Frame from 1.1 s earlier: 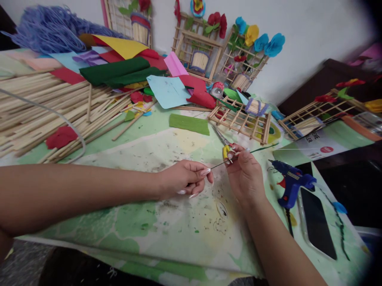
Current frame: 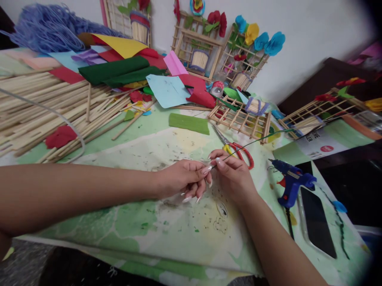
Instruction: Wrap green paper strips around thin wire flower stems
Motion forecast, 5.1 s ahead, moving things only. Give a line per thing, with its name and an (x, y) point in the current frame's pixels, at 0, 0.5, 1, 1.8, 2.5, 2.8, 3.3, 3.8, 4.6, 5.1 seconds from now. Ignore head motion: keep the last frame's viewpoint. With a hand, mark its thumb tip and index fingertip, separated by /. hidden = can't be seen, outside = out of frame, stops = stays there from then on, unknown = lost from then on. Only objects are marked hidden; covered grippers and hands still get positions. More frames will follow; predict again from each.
thin wire stem wrapped in green paper: (260, 140) (258, 137) (257, 138) (255, 140) (258, 134) (255, 130) (254, 139) (251, 143) (253, 146) (255, 149)
left hand: (213, 169)/(209, 183) (215, 171)/(210, 185) (218, 180)/(214, 191) (217, 179)/(211, 191) (212, 177)/(211, 188) (212, 179)/(207, 191) (215, 179)/(212, 190) (215, 178)/(212, 191) (217, 182)/(210, 194) (217, 185)/(209, 195)
right hand: (217, 161)/(215, 164) (214, 161)/(217, 169) (227, 154)/(228, 162) (217, 162)/(213, 166) (209, 167)/(212, 175) (207, 169)/(211, 173) (218, 161)/(221, 168) (229, 155)/(232, 163) (244, 148)/(240, 153) (253, 146)/(246, 153)

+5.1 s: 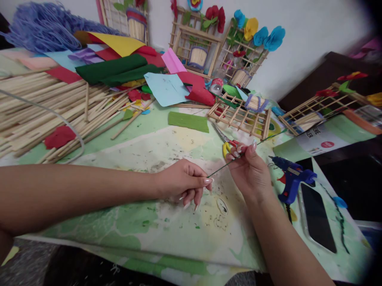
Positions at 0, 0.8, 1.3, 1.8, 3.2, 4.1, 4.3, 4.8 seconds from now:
thin wire stem wrapped in green paper: (254, 146) (255, 149) (239, 153) (216, 173) (210, 177) (204, 170) (204, 168) (210, 183)
left hand: (217, 182)/(209, 192) (218, 182)/(209, 192) (216, 214)/(228, 200) (221, 193)/(211, 201) (219, 182)/(214, 191) (210, 174)/(210, 182) (210, 171)/(210, 180) (211, 187)/(211, 200)
right hand: (252, 143)/(245, 150) (263, 140)/(264, 145) (236, 153)/(235, 160) (223, 156)/(222, 166) (220, 156)/(219, 163) (236, 147)/(228, 157) (245, 147)/(232, 163) (217, 174)/(208, 160)

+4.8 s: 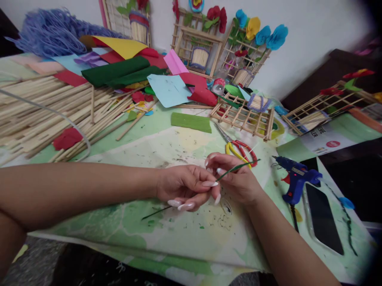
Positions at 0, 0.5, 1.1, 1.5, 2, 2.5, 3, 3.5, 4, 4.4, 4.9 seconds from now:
thin wire stem wrapped in green paper: (214, 183) (215, 181) (213, 176) (217, 184) (209, 167) (206, 163) (209, 181) (212, 189) (214, 173) (219, 174) (220, 174)
left hand: (215, 187)/(216, 200) (217, 189)/(217, 200) (222, 180)/(220, 190) (224, 191)/(219, 205) (217, 171)/(216, 179) (212, 165)/(223, 158) (214, 187)/(229, 188) (217, 193)/(239, 197) (222, 177)/(229, 180) (227, 182)/(217, 192) (230, 180)/(232, 191)
right hand: (221, 174)/(212, 161) (224, 174)/(217, 174) (232, 161)/(221, 157) (232, 159)/(227, 168) (236, 155)/(235, 163) (252, 154)/(242, 145) (233, 180)/(223, 173) (234, 186)/(230, 181) (226, 163)/(228, 170) (224, 163)/(229, 169) (226, 161)/(230, 170)

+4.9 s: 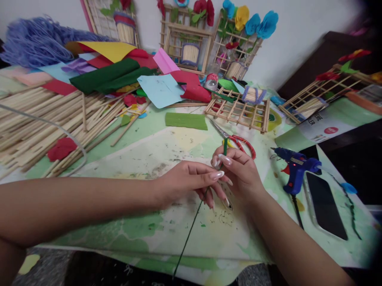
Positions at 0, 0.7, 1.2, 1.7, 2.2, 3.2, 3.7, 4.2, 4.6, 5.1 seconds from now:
thin wire stem wrapped in green paper: (216, 172) (219, 173) (216, 173) (245, 110) hidden hidden hidden hidden hidden hidden
left hand: (226, 177)/(229, 188) (229, 185)/(221, 193) (229, 188)/(210, 193) (249, 119)/(230, 128) unknown
right hand: (221, 157)/(226, 166) (222, 155)/(227, 163) (218, 159)/(223, 164) (265, 96)/(261, 109) unknown

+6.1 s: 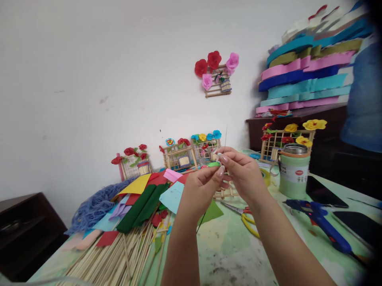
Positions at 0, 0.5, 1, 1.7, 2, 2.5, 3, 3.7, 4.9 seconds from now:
thin wire stem wrapped in green paper: (221, 172) (215, 170) (216, 172) (216, 170) (215, 170) (217, 186) (222, 195) (224, 202) (216, 181)
left hand: (228, 172)/(231, 173) (218, 173)/(217, 181) (220, 170)/(223, 178) (218, 171)/(221, 178) (214, 170)/(216, 180) (225, 175)/(228, 177) (231, 183)/(234, 191) (237, 189)/(236, 198) (221, 167)/(221, 170)
right hand: (220, 157)/(219, 165) (215, 159)/(212, 165) (215, 161)/(216, 170) (213, 161)/(217, 168) (213, 160)/(213, 165) (220, 164)/(213, 165) (237, 167)/(219, 165) (243, 176)/(216, 160) (226, 156)/(216, 160)

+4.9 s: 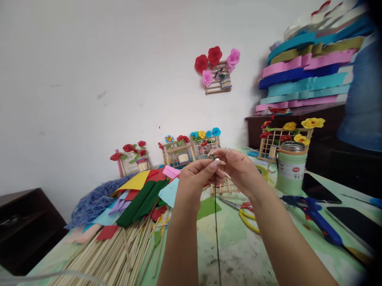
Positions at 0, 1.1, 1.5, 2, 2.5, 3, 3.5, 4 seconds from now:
thin wire stem wrapped in green paper: (215, 176) (194, 166) (175, 157) (171, 154) (171, 146) (221, 118) (234, 120) (242, 117)
left hand: (220, 162)/(220, 165) (195, 156)/(192, 157) (177, 151)/(175, 154) (177, 151)/(177, 150) (189, 152)/(190, 152) (229, 172)/(226, 169) (230, 177)/(224, 179) (231, 177)/(226, 177)
right hand: (225, 152)/(215, 155) (198, 178)/(199, 185) (198, 173)/(206, 180) (201, 172)/(207, 180) (202, 173)/(205, 181) (217, 152)/(215, 154) (223, 152)/(223, 155) (227, 149)/(227, 151)

